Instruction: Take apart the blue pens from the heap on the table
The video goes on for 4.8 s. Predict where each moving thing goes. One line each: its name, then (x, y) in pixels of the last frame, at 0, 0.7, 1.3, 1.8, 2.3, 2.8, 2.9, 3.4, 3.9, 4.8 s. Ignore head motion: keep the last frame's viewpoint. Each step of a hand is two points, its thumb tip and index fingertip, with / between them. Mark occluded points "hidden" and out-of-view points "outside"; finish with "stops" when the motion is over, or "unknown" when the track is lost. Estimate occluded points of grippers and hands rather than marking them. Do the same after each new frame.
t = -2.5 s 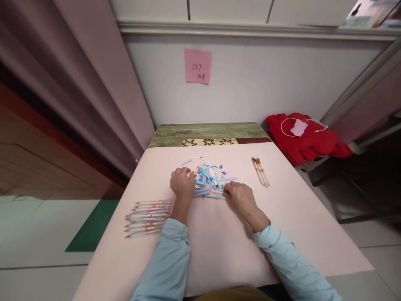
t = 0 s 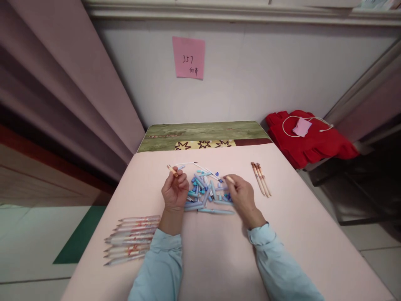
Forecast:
beige patterned upper pen barrel: (172, 171) (172, 169) (204, 176) (211, 180) (217, 182) (217, 181) (217, 181) (221, 180) (200, 171) (172, 177)
cream lower pen barrel: (230, 180) (221, 187) (231, 182) (228, 180) (229, 188) (233, 184) (233, 184) (239, 183) (228, 180) (215, 181)
left hand: (174, 171)/(176, 169) (174, 170)/(177, 169) (205, 177)/(204, 169) (211, 179)/(210, 174) (214, 180)/(210, 180) (216, 181)/(213, 180) (215, 181)/(213, 179) (221, 185)/(217, 182) (206, 176)/(207, 177) (176, 174)/(175, 176)
right hand: (227, 181)/(223, 181) (220, 187)/(219, 185) (223, 182)/(222, 185) (223, 183)/(222, 184) (218, 187)/(220, 181) (223, 183)/(222, 181) (223, 183)/(223, 180) (229, 179)/(226, 174) (228, 181)/(223, 179) (213, 182)/(216, 184)

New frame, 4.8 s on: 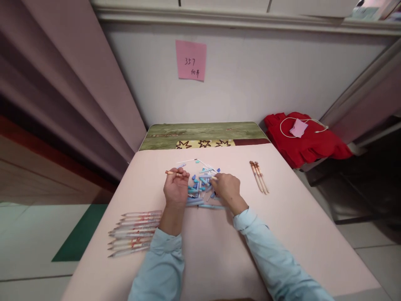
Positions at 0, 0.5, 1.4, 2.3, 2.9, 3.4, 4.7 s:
beige patterned upper pen barrel: (174, 173) (177, 172) (179, 172) (180, 174) (186, 174) (196, 175) (185, 173)
cream lower pen barrel: (214, 178) hidden hidden hidden hidden hidden (193, 177)
white pen refill: hidden hidden (217, 172) (197, 175) (197, 174) (204, 175) (192, 169)
left hand: (177, 171)/(176, 172) (185, 171)/(183, 174) (190, 171)/(186, 175) (189, 168)/(190, 172) (195, 168)/(195, 173) (205, 171)/(207, 174) (193, 169)/(196, 168)
right hand: (213, 179)/(216, 182) (216, 180)/(218, 178) (219, 177)/(220, 179) (214, 179)/(213, 182) (212, 181)/(212, 183) (207, 182)/(208, 180) (210, 175)/(210, 178)

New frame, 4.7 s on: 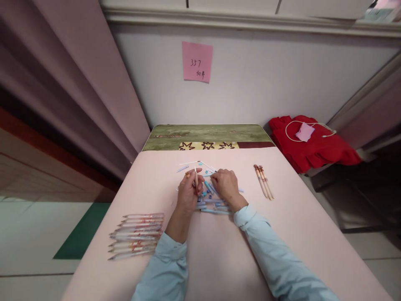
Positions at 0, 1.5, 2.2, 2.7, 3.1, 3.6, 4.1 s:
cream lower pen barrel: (197, 180) (217, 179) (219, 178) hidden hidden hidden hidden
left hand: (197, 171)/(200, 170) (220, 180)/(222, 180) (219, 181)/(223, 178) (226, 183)/(225, 189) (225, 183)/(225, 189) (225, 184)/(223, 190) (224, 184)/(222, 192)
right hand: (213, 178)/(213, 181) (224, 170)/(222, 171) (227, 169)/(226, 170) (220, 174)/(218, 175) (220, 175)/(218, 177) (220, 177)/(217, 178) (218, 178)/(215, 180)

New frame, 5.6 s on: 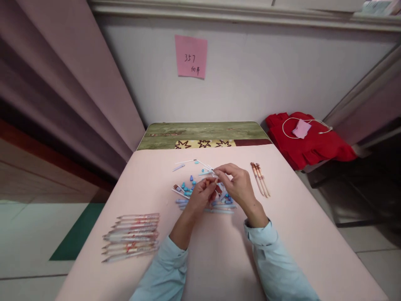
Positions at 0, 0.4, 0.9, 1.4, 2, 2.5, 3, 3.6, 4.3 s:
beige patterned upper pen barrel: hidden (192, 178) (196, 182) (195, 181) (198, 178) (172, 174) (152, 189) (165, 184) (179, 179)
cream lower pen barrel: (216, 181) (201, 181) (201, 180) (212, 171) (215, 178) (227, 175) (231, 176) (233, 176) hidden
white pen refill: hidden (199, 171) (196, 170) (205, 161) (213, 168) (225, 164) (232, 163) (232, 165) hidden
light blue pen: (219, 212) (219, 212) (219, 212) (219, 212) (219, 212) (219, 212) (219, 212) (219, 212) (207, 213)
left hand: (218, 182)/(218, 184) (202, 174)/(205, 175) (195, 173)/(202, 173) (192, 175)/(198, 171) (199, 174)/(203, 173) (181, 172)/(180, 171) (165, 186)/(163, 188) (169, 201)/(168, 201) (187, 180)/(185, 181)
right hand: (218, 172)/(214, 174) (212, 178)/(213, 180) (204, 187)/(208, 184) (215, 174)/(214, 173) (212, 184)/(214, 185) (225, 179)/(225, 181) (230, 177)/(230, 178) (233, 182)/(232, 182) (211, 205)/(213, 206)

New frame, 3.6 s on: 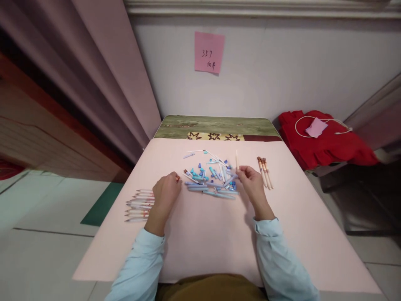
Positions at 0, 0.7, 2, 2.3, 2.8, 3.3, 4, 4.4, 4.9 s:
beige patterned upper pen barrel: (176, 165) (188, 162) (213, 172) (215, 175) (217, 175) (199, 166) (198, 166) (198, 165) (194, 166)
cream lower pen barrel: (237, 166) hidden hidden hidden hidden (226, 178) (227, 175) (234, 178) (227, 193)
white pen refill: (237, 155) hidden hidden hidden hidden (216, 170) (219, 168) (223, 168) (215, 184)
light blue pen: (219, 196) (210, 193) (210, 236) stops
left hand: (178, 181)/(177, 182) (195, 163)/(193, 164) (211, 171)/(209, 171) (213, 172)/(212, 172) (214, 172)/(213, 173) (195, 163)/(197, 164) (194, 161)/(197, 164) (192, 162)/(195, 164) (190, 161)/(193, 164)
right hand: (236, 170)/(236, 170) (215, 189)/(216, 191) (225, 176)/(224, 174) (222, 177)/(220, 175) (221, 177)/(223, 175) (243, 173)/(242, 174) (229, 176)/(229, 176) (233, 179)/(233, 179) (231, 196)/(230, 198)

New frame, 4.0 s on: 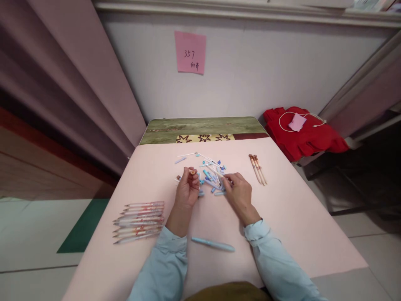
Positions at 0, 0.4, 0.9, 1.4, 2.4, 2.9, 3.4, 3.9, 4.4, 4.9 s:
beige patterned upper pen barrel: (192, 171) (192, 170) (188, 172) (191, 171) (194, 173) (193, 172) (200, 175) (202, 175) (202, 175) (195, 173)
cream lower pen barrel: (222, 177) (230, 180) (225, 196) (226, 214) stops
white pen refill: (214, 171) (219, 171) (212, 189) (211, 203) stops
left hand: (188, 167)/(191, 170) (186, 167)/(189, 170) (183, 167)/(187, 170) (186, 168)/(189, 169) (189, 171)/(193, 171) (189, 171)/(192, 171) (194, 171)/(197, 173) (199, 171)/(199, 173) (197, 172)/(199, 173) (189, 172)/(194, 173)
right hand: (224, 178)/(224, 178) (230, 180)/(230, 180) (229, 198)/(229, 200) (225, 189)/(223, 190) (223, 179)/(221, 179) (220, 182)/(219, 183) (213, 176)/(209, 175) (208, 178)/(205, 176) (213, 176)/(216, 178) (206, 253)/(208, 241)

